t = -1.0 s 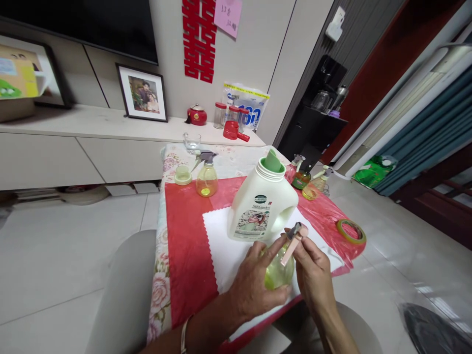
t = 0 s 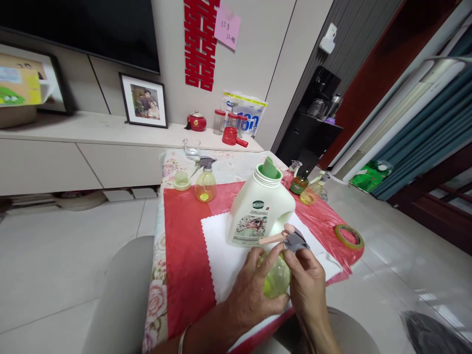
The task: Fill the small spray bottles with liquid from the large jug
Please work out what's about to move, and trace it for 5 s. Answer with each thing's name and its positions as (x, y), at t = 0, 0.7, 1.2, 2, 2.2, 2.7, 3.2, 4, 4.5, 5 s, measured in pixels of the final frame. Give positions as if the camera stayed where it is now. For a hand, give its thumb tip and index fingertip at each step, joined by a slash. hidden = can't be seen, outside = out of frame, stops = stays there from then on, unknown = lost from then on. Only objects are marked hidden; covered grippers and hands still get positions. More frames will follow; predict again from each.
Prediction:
smooth yellow spray bottle: (275, 276) (277, 276) (275, 275) (276, 274) (276, 274) (277, 276) (276, 278) (266, 277) (267, 283) (268, 285)
grey spray head with pink trigger: (294, 240) (296, 244) (295, 244) (295, 240) (292, 240) (297, 244) (293, 241) (273, 253) (276, 254) (270, 252)
left hand: (276, 292)/(281, 244) (274, 290)/(285, 249) (276, 287)/(283, 251) (275, 294)/(282, 246) (276, 294)/(281, 246) (274, 292)/(283, 247) (274, 291)/(283, 247) (276, 277)/(272, 247) (269, 262)/(272, 249) (267, 257)/(268, 245)
right hand: (284, 251)/(287, 254) (287, 251)/(282, 242) (284, 254)/(285, 255) (292, 256)/(288, 245) (289, 255)/(286, 251) (291, 256)/(290, 255) (283, 254)/(289, 244) (271, 262)/(274, 249) (274, 264)/(273, 251) (274, 265)/(273, 254)

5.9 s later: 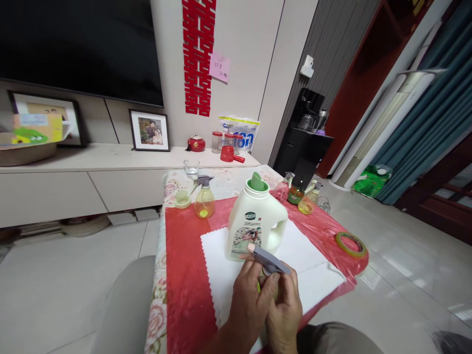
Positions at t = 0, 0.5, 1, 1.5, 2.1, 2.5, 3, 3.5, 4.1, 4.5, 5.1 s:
smooth yellow spray bottle: (264, 286) (264, 286) (263, 282) (264, 284) (267, 287) (264, 283) (263, 285) (258, 288) (249, 293) (248, 292) (247, 295)
grey spray head with pink trigger: (268, 261) (272, 262) (268, 258) (269, 261) (269, 262) (268, 262) (271, 262) (267, 264) (226, 242) (221, 237) (222, 238)
left hand: (271, 271)/(274, 263) (270, 273)/(273, 257) (265, 271)/(266, 260) (266, 275)/(271, 271) (269, 277)/(274, 263) (269, 275)/(269, 270) (265, 277)/(276, 273) (266, 278)/(271, 265) (241, 258)/(242, 243) (233, 253)/(235, 240) (239, 257)/(237, 248)
right hand: (266, 278)/(269, 267) (268, 283)/(268, 268) (268, 281)/(269, 269) (264, 285)/(273, 269) stops

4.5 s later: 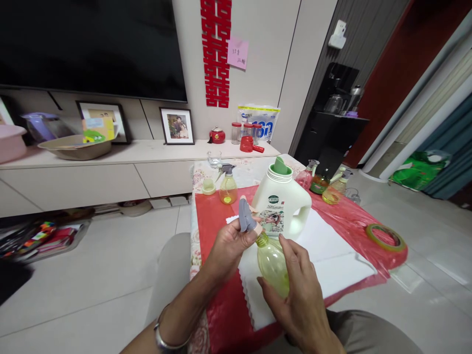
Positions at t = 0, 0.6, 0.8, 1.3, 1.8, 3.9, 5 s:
smooth yellow spray bottle: (273, 265) (271, 268) (274, 272) (271, 285) (278, 272) (274, 273) (257, 277)
grey spray head with pink trigger: (246, 216) (248, 217) (250, 218) (248, 224) (242, 221) (236, 223) (224, 224)
left hand: (259, 230)/(259, 220) (265, 233)/(262, 227) (265, 234)/(264, 231) (260, 238)/(262, 232) (259, 232)/(257, 227) (250, 233)/(260, 234) (239, 231)/(247, 237)
right hand: (267, 274)/(281, 238) (265, 276)/(278, 242) (265, 278)/(280, 243) (283, 274)/(269, 239) (319, 250)/(302, 251) (300, 261)/(277, 249) (273, 277)/(262, 256)

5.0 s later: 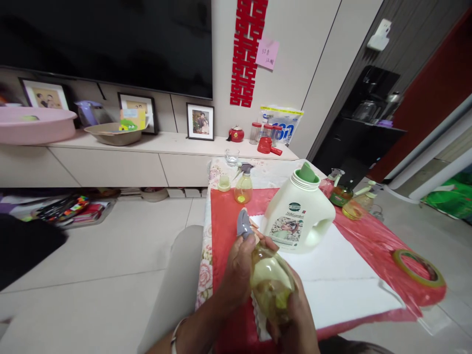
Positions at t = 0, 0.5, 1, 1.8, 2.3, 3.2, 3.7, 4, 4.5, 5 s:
smooth yellow spray bottle: (271, 284) (269, 272) (244, 207) (260, 201) stops
grey spray head with pink trigger: (244, 224) (248, 217) (245, 181) (263, 182) (266, 182) stops
ribbed yellow spray bottle: (357, 206) (357, 206) (357, 206) (357, 206) (357, 206) (357, 206) (357, 206) (356, 205) (368, 242) (320, 333)
grey spray head with green trigger: (375, 188) (375, 188) (375, 188) (375, 188) (375, 188) (375, 188) (373, 188) (374, 188) (404, 203) (342, 273)
left hand: (256, 234)/(263, 241) (270, 244)/(267, 235) (252, 212)/(249, 193) (264, 210)/(262, 191) (262, 210)/(259, 191) (290, 262)/(303, 273) (291, 272)/(294, 281) unknown
right hand: (288, 288)/(275, 262) (269, 286)/(281, 251) (269, 281)/(273, 264) unknown

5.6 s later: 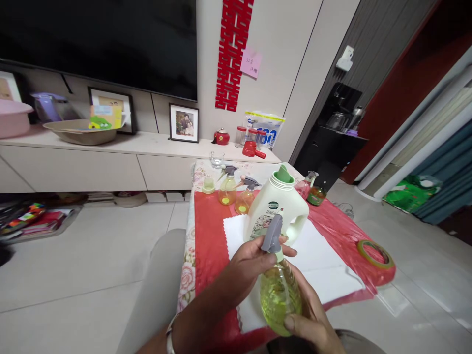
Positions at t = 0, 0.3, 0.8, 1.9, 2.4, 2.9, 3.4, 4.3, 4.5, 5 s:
ribbed yellow spray bottle: (281, 298) (283, 287) (304, 280) (318, 182) (313, 175) (313, 173) (313, 168) (308, 161) (307, 159) (303, 155)
grey spray head with green trigger: (273, 236) (269, 237) (224, 207) (229, 232) (226, 232) stops
left hand: (281, 256)/(287, 244) (287, 258)/(274, 239) (234, 211)/(233, 214) (249, 245)/(247, 237) stops
right hand: (291, 315)/(280, 258) (278, 306)/(284, 255) (305, 291)/(312, 257) (315, 193)/(312, 162) (317, 185)/(304, 157) (323, 181)/(302, 157) (324, 175)/(300, 154) (318, 161)/(294, 149) (314, 159)/(294, 148) (314, 154)/(291, 149)

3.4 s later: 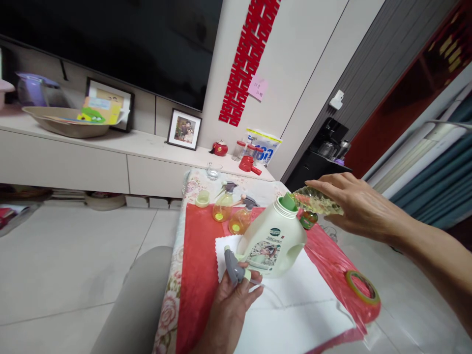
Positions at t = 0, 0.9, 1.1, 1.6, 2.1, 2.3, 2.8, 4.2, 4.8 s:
ribbed yellow spray bottle: (319, 201) (315, 193) (315, 192) (313, 188) (317, 199) (332, 216) (308, 308) (282, 320) (279, 318)
grey spray head with green trigger: (234, 267) (234, 268) (234, 268) (233, 267) (233, 267) (231, 268) (211, 249) (241, 271) (239, 269)
left hand: (247, 276)/(245, 266) (246, 276)/(244, 267) (246, 276)/(243, 267) (246, 276)/(244, 266) (245, 276)/(243, 266) (246, 276)/(243, 266) (227, 256)/(224, 246) (259, 290)/(257, 275) (256, 289)/(261, 281)
right hand: (327, 208)/(306, 185) (324, 195)/(302, 180) (321, 193)/(302, 179) (323, 189)/(300, 180) (328, 202)/(309, 183) (329, 228)/(329, 195) (309, 324)/(309, 283) (280, 336)/(286, 286) (299, 317)/(292, 282)

